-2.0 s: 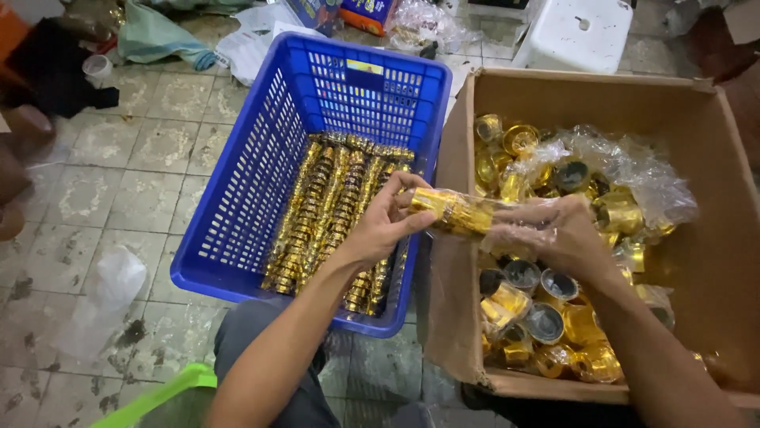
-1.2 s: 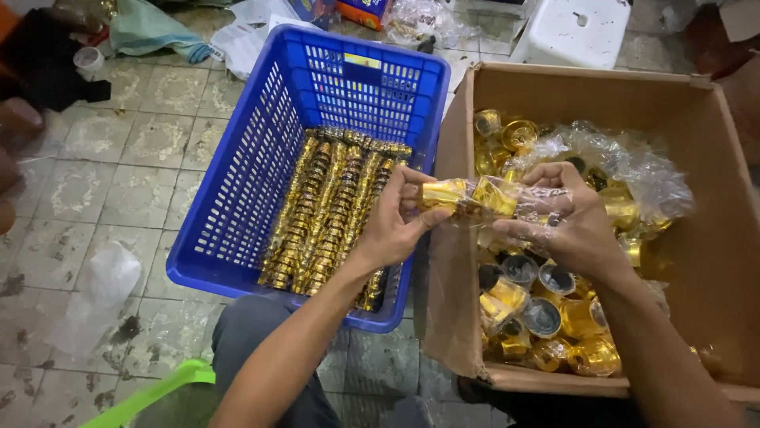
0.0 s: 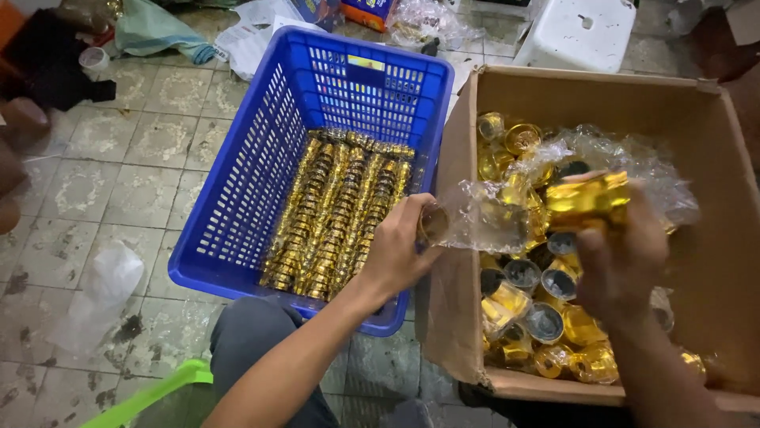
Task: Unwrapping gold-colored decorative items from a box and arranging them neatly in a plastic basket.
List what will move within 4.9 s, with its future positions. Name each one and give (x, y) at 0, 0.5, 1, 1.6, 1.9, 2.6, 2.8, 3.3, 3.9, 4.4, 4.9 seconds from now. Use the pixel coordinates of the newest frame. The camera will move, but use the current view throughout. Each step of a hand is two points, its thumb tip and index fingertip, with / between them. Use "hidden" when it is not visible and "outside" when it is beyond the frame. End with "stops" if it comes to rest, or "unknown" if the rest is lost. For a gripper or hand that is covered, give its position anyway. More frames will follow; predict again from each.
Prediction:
clear plastic sleeve of gold cups: (473, 222) (463, 218) (434, 201) (426, 235) (425, 235) (412, 248) (408, 247) (410, 251) (428, 260) (420, 267) (425, 266)
faceted gold cup: (587, 200) (507, 211) (463, 176) (434, 206) (441, 214) (422, 223) (416, 220) (423, 227) (439, 234) (421, 265) (422, 263)
left hand: (444, 245)/(435, 206) (451, 240)/(436, 206) (437, 233)/(422, 207) (451, 273)/(444, 225) (451, 263)/(446, 193) (439, 248)/(436, 192) (434, 247)/(435, 193) (431, 263)/(433, 201) (429, 237)/(429, 235) (426, 236)/(422, 244) (425, 245)/(427, 248)
right hand: (594, 220)/(579, 214) (502, 247)/(521, 226) (450, 205)/(459, 188) (444, 259)/(433, 212) (442, 243)/(458, 238) (449, 230)/(454, 223) (442, 237)/(452, 218) (449, 231)/(457, 225) (450, 241)/(459, 240) (439, 274)/(440, 259) (425, 297)/(428, 286)

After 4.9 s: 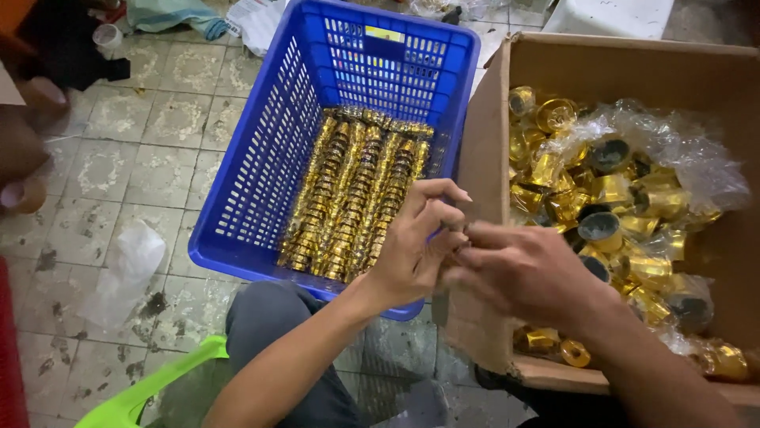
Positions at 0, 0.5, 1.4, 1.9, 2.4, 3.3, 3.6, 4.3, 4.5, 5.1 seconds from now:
clear plastic sleeve of gold cups: (455, 252) (453, 245) (449, 256) (477, 234) (476, 239) (483, 252) (485, 228) (451, 199) stops
faceted gold cup: (452, 249) (453, 246) (458, 257) (482, 238) (479, 244) (478, 259) (453, 239) (436, 220) stops
gold cup with dark inside: hidden hidden hidden hidden hidden hidden hidden (570, 232) (586, 221) (561, 209)
small clear plastic wrapper: hidden hidden hidden hidden hidden hidden hidden (569, 218) (597, 193) (578, 196)
left hand: (458, 230)/(459, 234) (484, 272)/(476, 224) (455, 241)/(454, 243) (478, 306)/(480, 226) (474, 285)/(479, 218) (478, 264)/(495, 246) (468, 248)/(475, 230) (436, 211)/(444, 194) stops
right hand: (453, 284)/(456, 273) (477, 240)/(463, 236) (469, 268)/(472, 251) (501, 231)/(504, 250) (500, 244)/(501, 243) (496, 251)/(500, 236) (576, 202)/(560, 226) (561, 224)/(552, 218) (597, 188)/(590, 185) (589, 202)/(595, 202)

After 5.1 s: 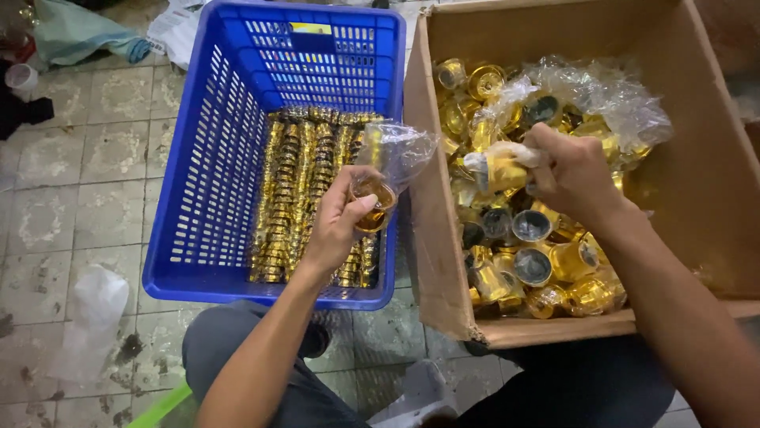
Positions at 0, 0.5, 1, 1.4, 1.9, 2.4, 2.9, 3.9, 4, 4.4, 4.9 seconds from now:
clear plastic sleeve of gold cups: (382, 181) (384, 183) (389, 186) (422, 193) (399, 185) (385, 195) (387, 191) (395, 186) (391, 187) stops
faceted gold cup: (370, 202) (372, 206) (376, 206) (392, 197) (383, 189) hidden hidden hidden hidden hidden hidden
gold cup with dark inside: (501, 170) (541, 183) (478, 229) (570, 123) (468, 167) (393, 186) (390, 189) (395, 191) (391, 191) stops
gold cup with dark inside: hidden hidden hidden hidden hidden hidden hidden (545, 179) (538, 182) (546, 155) (631, 119)
small clear plastic wrapper: (513, 155) (544, 145) (572, 164) hidden hidden hidden hidden hidden hidden hidden hidden
small clear plastic wrapper: hidden hidden hidden hidden hidden hidden hidden hidden (548, 183) (553, 145) (642, 107)
left hand: (370, 198)/(378, 181) (372, 198)/(380, 180) (384, 208)/(386, 181) (408, 220)/(383, 174) (410, 204)/(367, 167) (416, 228)/(386, 167) (409, 221)/(398, 191) (429, 219)/(399, 180) (426, 221)/(396, 181) (421, 218)/(392, 181) (417, 213)/(392, 182)
right hand: (525, 158)/(530, 157) (534, 148)/(560, 151) (488, 251)/(461, 210) (569, 128)/(570, 86) (455, 226)/(484, 143) (408, 196)/(415, 180) (458, 145)/(456, 139) (551, 202)/(570, 188) (533, 204)/(551, 189) (530, 164)/(542, 141) (674, 82)/(648, 100)

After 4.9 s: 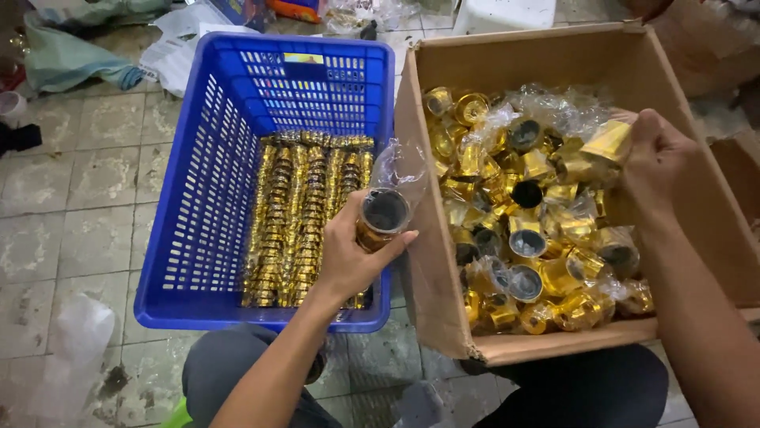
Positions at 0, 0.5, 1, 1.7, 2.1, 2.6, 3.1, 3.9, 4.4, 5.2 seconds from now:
clear plastic sleeve of gold cups: (385, 209) (386, 208) (388, 209) (399, 201) (390, 202) (380, 210) (370, 220) (354, 229) (391, 214) (371, 222)
gold cup with dark inside: (608, 143) (589, 190) (514, 212) (517, 144) (413, 193) (390, 198) (371, 209) (349, 218) (392, 215) (369, 220)
gold cup with dark inside: (527, 194) (527, 194) (527, 194) (527, 194) hidden hidden hidden (528, 194) (549, 123) (385, 208)
small clear plastic wrapper: (617, 131) (623, 146) hidden hidden hidden hidden hidden hidden hidden hidden
left hand: (414, 234)/(389, 204) (414, 235)/(389, 205) (417, 235)/(390, 204) (397, 211)/(371, 184) (397, 216)/(369, 184) (398, 243)/(382, 182) (363, 234)/(394, 189) (380, 252)/(395, 214) (423, 247)/(402, 198) (406, 242)/(378, 194)
right hand: (644, 109)/(622, 125) (612, 122)/(634, 161) (692, 127)/(707, 128) (521, 172)/(548, 119) (423, 233)/(435, 162) (393, 240)/(414, 225) (383, 178)/(391, 167) (540, 221)/(547, 211) (562, 147)/(560, 144) (393, 252)/(398, 224)

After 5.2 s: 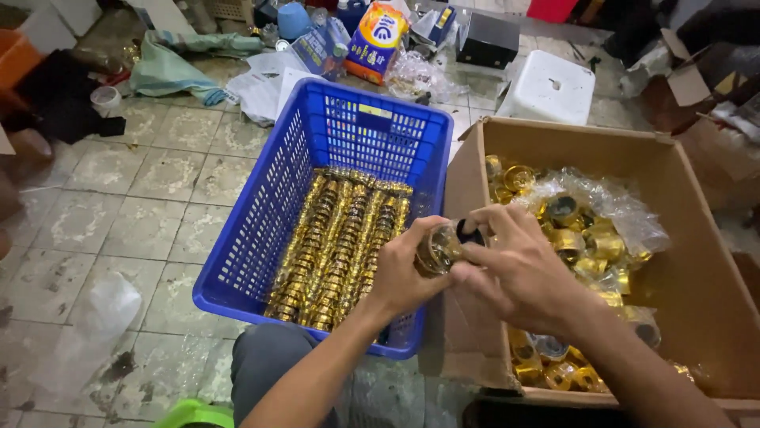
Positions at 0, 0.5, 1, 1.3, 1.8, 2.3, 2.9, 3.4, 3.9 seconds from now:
clear plastic sleeve of gold cups: (438, 250) (445, 262) (439, 246) (450, 236) (461, 237) (445, 241) (441, 247) (439, 241) (440, 251)
gold cup with dark inside: (470, 235) (452, 247) (445, 232) (462, 219) (474, 213) (458, 225) (450, 233) (452, 222) (448, 236)
left hand: (468, 271)/(449, 228) (476, 283)/(454, 228) (475, 279)/(449, 209) (464, 290)/(443, 205) (466, 299)/(473, 241) (464, 286)/(460, 214) (462, 287)/(455, 214) (439, 276)/(440, 198) (460, 293)/(458, 224)
right hand: (455, 278)/(458, 257) (446, 268)/(446, 239) (458, 248)/(457, 245) (480, 228)/(475, 229) (484, 191)/(483, 194) (472, 202)/(475, 223) (458, 223)/(455, 219) (443, 199)/(461, 201) (419, 198)/(470, 222)

